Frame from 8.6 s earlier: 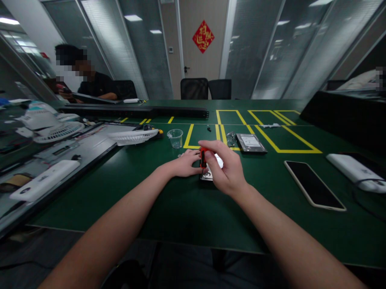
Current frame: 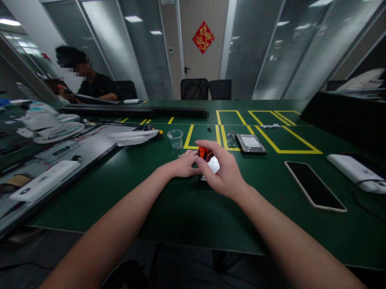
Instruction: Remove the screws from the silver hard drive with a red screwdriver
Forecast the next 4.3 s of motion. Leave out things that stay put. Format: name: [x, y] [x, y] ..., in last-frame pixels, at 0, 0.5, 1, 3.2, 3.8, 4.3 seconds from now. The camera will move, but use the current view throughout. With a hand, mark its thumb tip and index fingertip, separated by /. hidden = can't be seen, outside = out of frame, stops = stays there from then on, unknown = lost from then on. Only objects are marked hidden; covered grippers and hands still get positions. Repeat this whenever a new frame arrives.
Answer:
red and black screwdriver: [203, 157] [202, 158] [201, 158] [203, 159] [201, 159] [195, 160]
right hand: [198, 159]/[194, 144] [207, 157]/[195, 145] [203, 157]/[193, 143] [207, 153]/[196, 142] [206, 154]/[194, 145] [198, 156]/[185, 148]

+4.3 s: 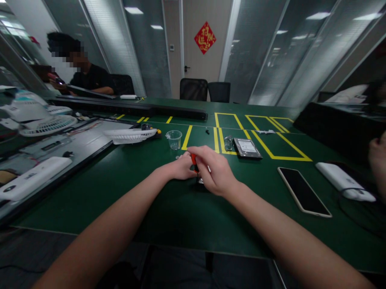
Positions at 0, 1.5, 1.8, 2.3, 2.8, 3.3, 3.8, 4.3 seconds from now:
red and black screwdriver: [195, 164] [205, 163] [206, 162] [209, 160] stops
right hand: [198, 160]/[186, 152] [211, 166]/[203, 150] [212, 164]/[204, 148] [208, 163]/[208, 146] [210, 162]/[202, 148] [214, 160]/[205, 147] [210, 161]/[208, 148] [208, 162]/[203, 149]

